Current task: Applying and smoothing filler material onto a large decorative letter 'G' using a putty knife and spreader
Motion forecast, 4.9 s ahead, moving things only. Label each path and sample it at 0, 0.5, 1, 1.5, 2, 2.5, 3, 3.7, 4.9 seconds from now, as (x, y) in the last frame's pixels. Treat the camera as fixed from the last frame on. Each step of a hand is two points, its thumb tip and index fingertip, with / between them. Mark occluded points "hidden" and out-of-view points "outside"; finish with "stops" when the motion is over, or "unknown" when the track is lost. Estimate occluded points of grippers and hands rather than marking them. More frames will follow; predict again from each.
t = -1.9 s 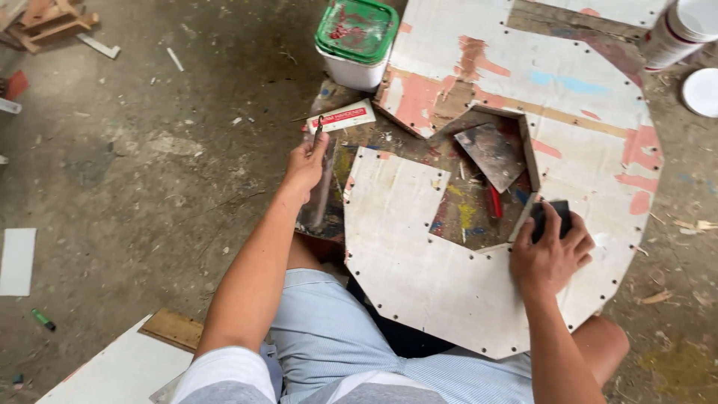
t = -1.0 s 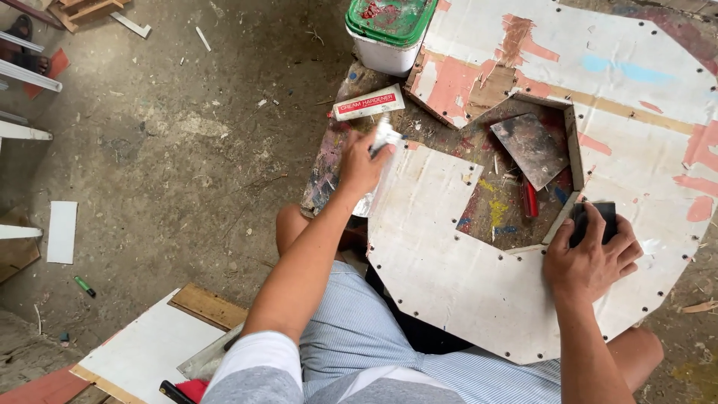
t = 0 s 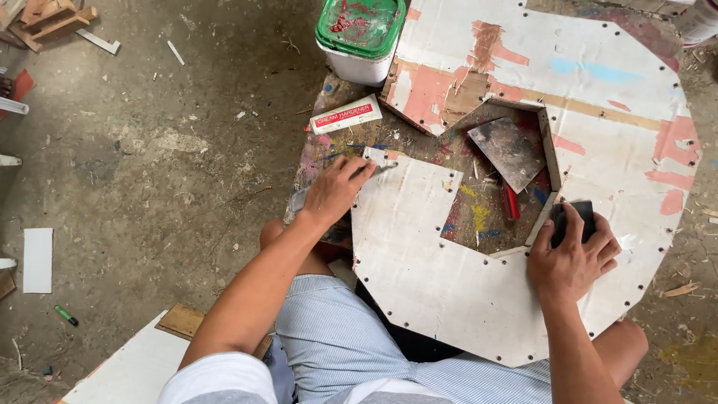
gray metal scraper blade: (357, 180) (338, 170) (348, 197) (345, 180) (350, 184) (334, 171) (343, 165) (322, 181) (331, 194)
black flexible sanding sheet: (571, 223) (572, 226) (572, 223) (573, 223) (574, 223) (573, 224) (573, 225) (572, 222) (378, 154)
left hand: (349, 179)/(374, 162) (350, 157)/(344, 152) (359, 168)/(338, 151) (365, 173)/(362, 143) (369, 172)/(361, 141) (354, 156)/(343, 129) (362, 156)/(356, 138) (325, 153)/(322, 166) (332, 175)/(325, 176)
right hand: (550, 224)/(562, 207) (550, 225)/(561, 208) (550, 224)/(562, 207) (551, 225)/(562, 207) (551, 224)/(562, 206) (551, 225)/(562, 208) (551, 225)/(562, 208) (550, 223)/(566, 206) (365, 174)/(363, 159)

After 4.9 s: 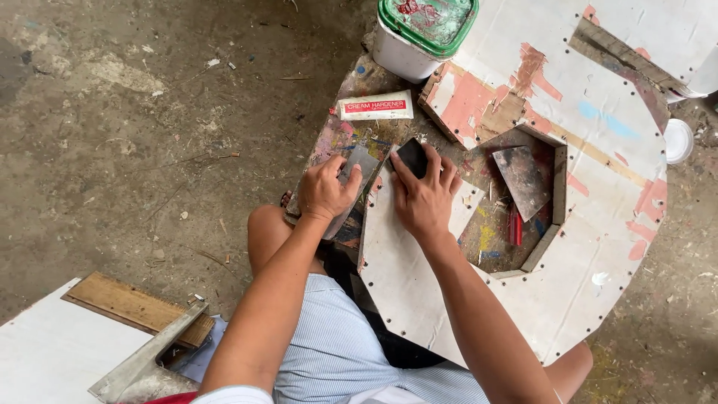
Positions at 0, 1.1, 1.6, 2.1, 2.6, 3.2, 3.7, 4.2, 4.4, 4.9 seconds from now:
gray metal scraper blade: (350, 191) (347, 191) (348, 191) (348, 204) (360, 223) (355, 216) (364, 221) (359, 211) (353, 209) (353, 194)
black flexible sanding sheet: (413, 159) (435, 148) (429, 164) (423, 181) stops
left hand: (356, 171)/(345, 169) (354, 171)/(346, 172) (351, 171)/(346, 173) (355, 176)/(348, 182) (363, 189)/(355, 198) (359, 182)/(351, 188) (365, 188)/(358, 198) (366, 177)/(360, 185) (368, 184)/(358, 190) (368, 167)/(357, 170)
right hand: (394, 177)/(394, 160) (413, 161)/(411, 145) (409, 175)/(414, 153) (407, 190)/(414, 171) (409, 189)/(417, 171) (417, 189)/(418, 173) (417, 189)/(419, 173) (423, 190)/(418, 175) stops

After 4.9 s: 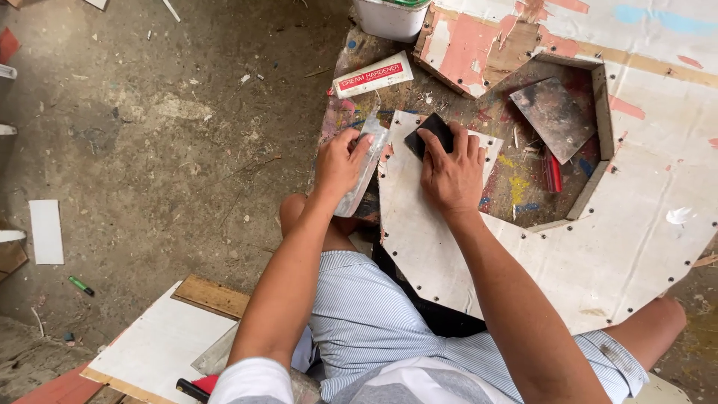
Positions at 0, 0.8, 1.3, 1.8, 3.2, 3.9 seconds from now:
gray metal scraper blade: (361, 168) (352, 180) (357, 196) (360, 185) (379, 203) (388, 198)
left hand: (370, 138)/(362, 144) (364, 148)/(352, 160) (368, 166)/(356, 177) (379, 164)/(363, 169) (366, 169)/(360, 189) (372, 164)/(365, 184)

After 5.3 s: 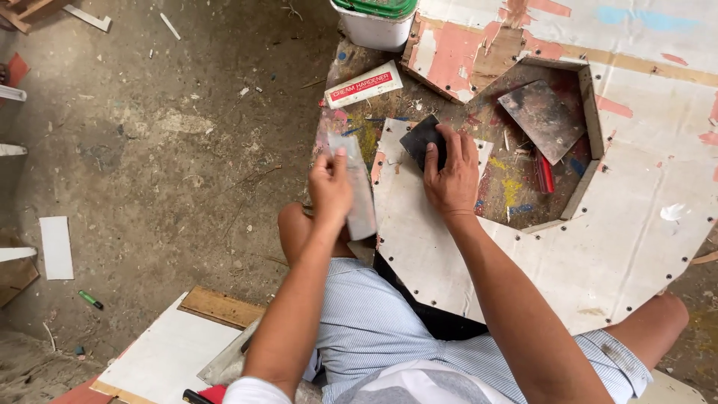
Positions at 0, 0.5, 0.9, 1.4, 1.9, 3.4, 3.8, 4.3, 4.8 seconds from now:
gray metal scraper blade: (353, 186) (382, 177) (358, 121) (364, 179) (339, 159) (350, 195) (340, 206) (298, 222) (294, 236)
black flexible sanding sheet: (424, 143) (424, 142) (430, 153) (436, 166) (428, 171) (546, 131) (386, 128) (370, 154) (372, 144)
left hand: (341, 148)/(346, 163) (360, 145)/(359, 168) (323, 97)/(335, 109) (371, 151)/(375, 137) (371, 134)/(369, 146) (359, 170)/(361, 162) (356, 176)/(357, 172) (305, 194)/(311, 196) (298, 206)/(306, 208)
right hand: (431, 145)/(437, 128) (434, 144)/(436, 129) (454, 143)/(450, 128) (465, 138)/(447, 149) (447, 144)/(440, 142) (534, 102)/(549, 109) (393, 129)/(385, 127) (373, 188)/(360, 197) (383, 180)/(372, 181)

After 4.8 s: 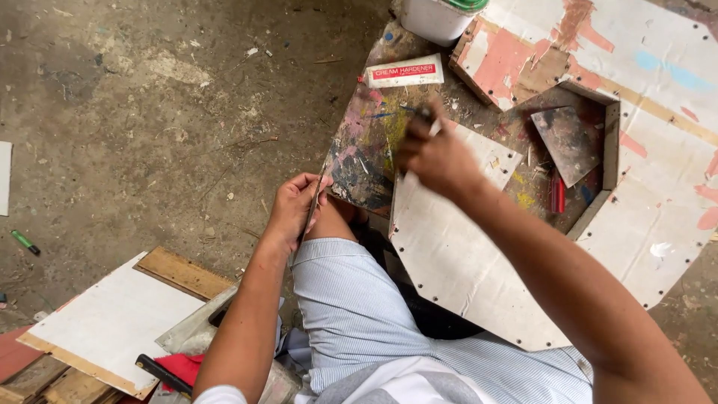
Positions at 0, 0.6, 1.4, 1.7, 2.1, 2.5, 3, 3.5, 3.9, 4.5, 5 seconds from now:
gray metal scraper blade: (312, 209) (345, 214) (335, 241) (376, 260) (376, 252) (344, 207) (362, 232) (370, 227) (370, 229) (389, 209) (379, 219)
black flexible sanding sheet: (415, 131) (416, 222) (425, 239) (471, 255) stops
left hand: (324, 178)/(329, 183) (363, 178)/(364, 177) (356, 211)/(357, 212) (392, 239)/(390, 233) (396, 230)/(389, 234) (365, 173)/(364, 189) (399, 230)/(372, 224) (392, 223)/(369, 211) (394, 225)/(374, 216) (413, 207)/(395, 201) (414, 217)/(399, 207)
right hand: (418, 169)/(405, 168) (415, 239)/(390, 233) (423, 267)/(412, 271) (488, 258)/(467, 231) (479, 255)/(468, 233) stops

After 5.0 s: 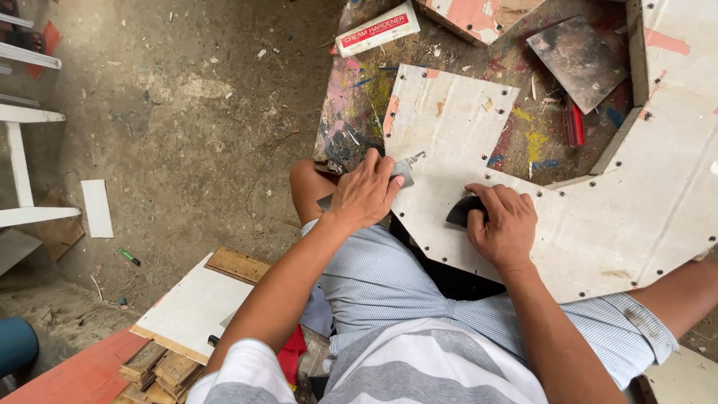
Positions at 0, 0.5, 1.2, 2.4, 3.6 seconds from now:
gray metal scraper blade: (368, 187) (342, 214) (345, 217) (300, 226) (377, 226)
black flexible sanding sheet: (467, 211) (466, 208) (466, 210) (387, 198) (629, 303)
left hand: (401, 179)/(388, 172) (378, 186)/(380, 185) (382, 201)/(386, 199) (322, 175)/(323, 197) (408, 201)/(372, 218)
right hand: (480, 207)/(468, 188) (482, 207)/(469, 187) (481, 207)/(468, 187) (394, 194)/(390, 184) (603, 306)/(621, 282)

